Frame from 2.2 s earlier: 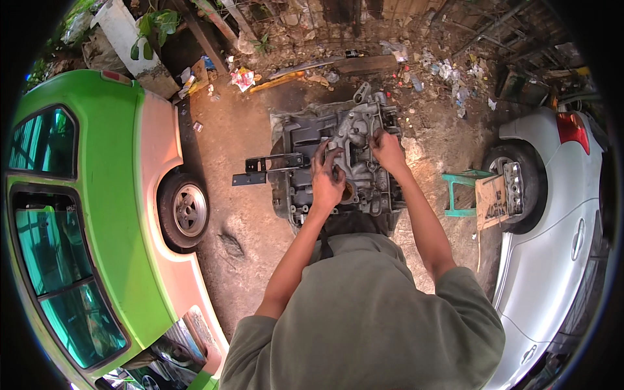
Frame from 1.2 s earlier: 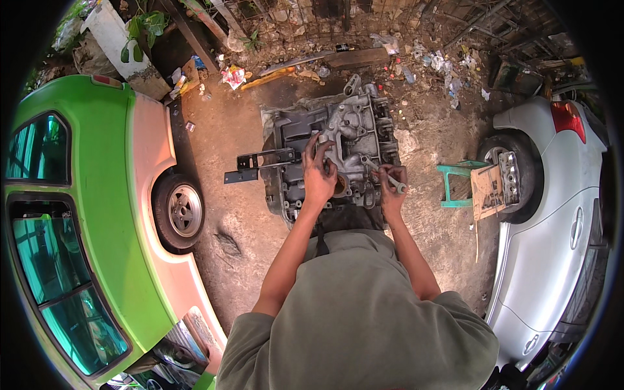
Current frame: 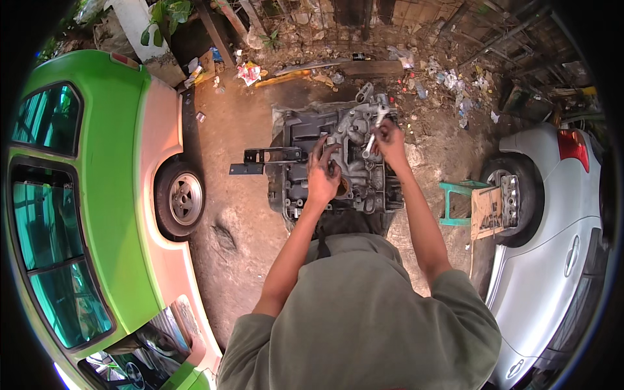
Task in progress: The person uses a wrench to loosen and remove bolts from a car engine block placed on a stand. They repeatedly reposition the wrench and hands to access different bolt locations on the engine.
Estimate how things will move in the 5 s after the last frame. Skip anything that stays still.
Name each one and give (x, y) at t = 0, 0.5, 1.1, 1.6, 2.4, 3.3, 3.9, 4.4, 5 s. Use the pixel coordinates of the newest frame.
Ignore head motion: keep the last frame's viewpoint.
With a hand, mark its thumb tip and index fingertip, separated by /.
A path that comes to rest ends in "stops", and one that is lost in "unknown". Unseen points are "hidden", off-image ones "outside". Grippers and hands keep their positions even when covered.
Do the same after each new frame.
silver combination wrench: (375, 132) (387, 177) (383, 181) (385, 179) (369, 136) (398, 166) stops
left hand: (333, 167)/(339, 146) (331, 163)/(338, 143) (332, 162)/(338, 143) (333, 163)/(338, 143) (334, 164)/(339, 143) (365, 166)/(366, 156) stops
right hand: (368, 129)/(373, 131) (385, 168)/(388, 178) (380, 173)/(379, 176) (382, 170)/(383, 178) (368, 133)/(382, 120) (400, 162)/(407, 156) stops

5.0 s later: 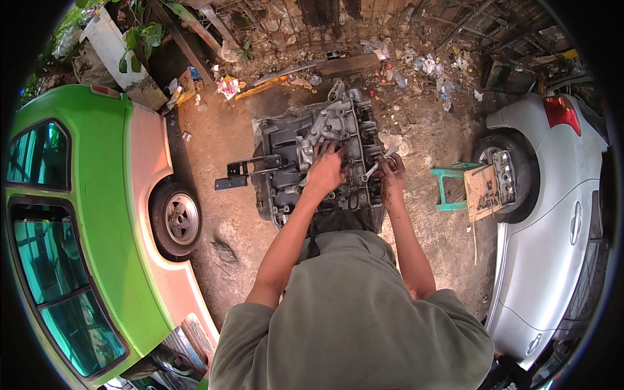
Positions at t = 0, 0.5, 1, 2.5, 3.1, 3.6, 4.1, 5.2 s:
silver combination wrench: (378, 164) (374, 167) (363, 180) (369, 172) (366, 164) (351, 127) (367, 172) (340, 130)
left hand: (347, 166)/(343, 153) (327, 165)/(329, 153) (325, 168)/(329, 159) stops
right hand: (380, 158)/(384, 152) (376, 164)/(383, 170) (365, 180)/(367, 182) (374, 170)/(371, 164) (370, 160)/(366, 159) (350, 116)/(348, 121) (372, 170)/(369, 166) (340, 128)/(343, 128)

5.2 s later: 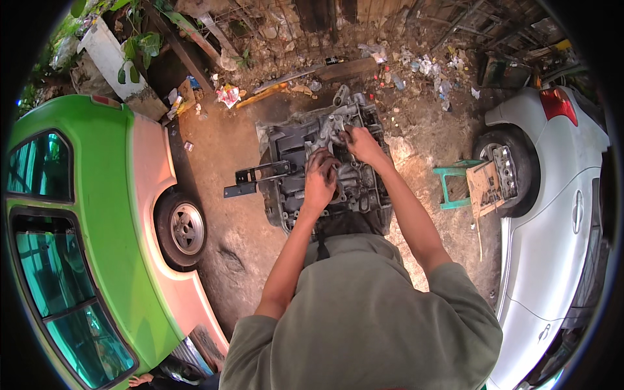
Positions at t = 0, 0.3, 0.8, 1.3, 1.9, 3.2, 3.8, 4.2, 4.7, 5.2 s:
silver combination wrench: (346, 135) (381, 132) (375, 180) (375, 179) (375, 161) (397, 173) (393, 180) (394, 200) (422, 235) (469, 257)
small dark metal bolt: hidden hidden hidden hidden hidden hidden (353, 162) (378, 190) (407, 231) (463, 251)
right hand: (346, 132)/(348, 132) (384, 128)/(380, 129) (375, 179)/(373, 175) (375, 180)/(372, 176) (377, 158)/(375, 160) (408, 162)/(399, 168) (398, 169)/(391, 175) (401, 201)/(393, 204) (412, 238)/(412, 232) (461, 255)/(462, 251)

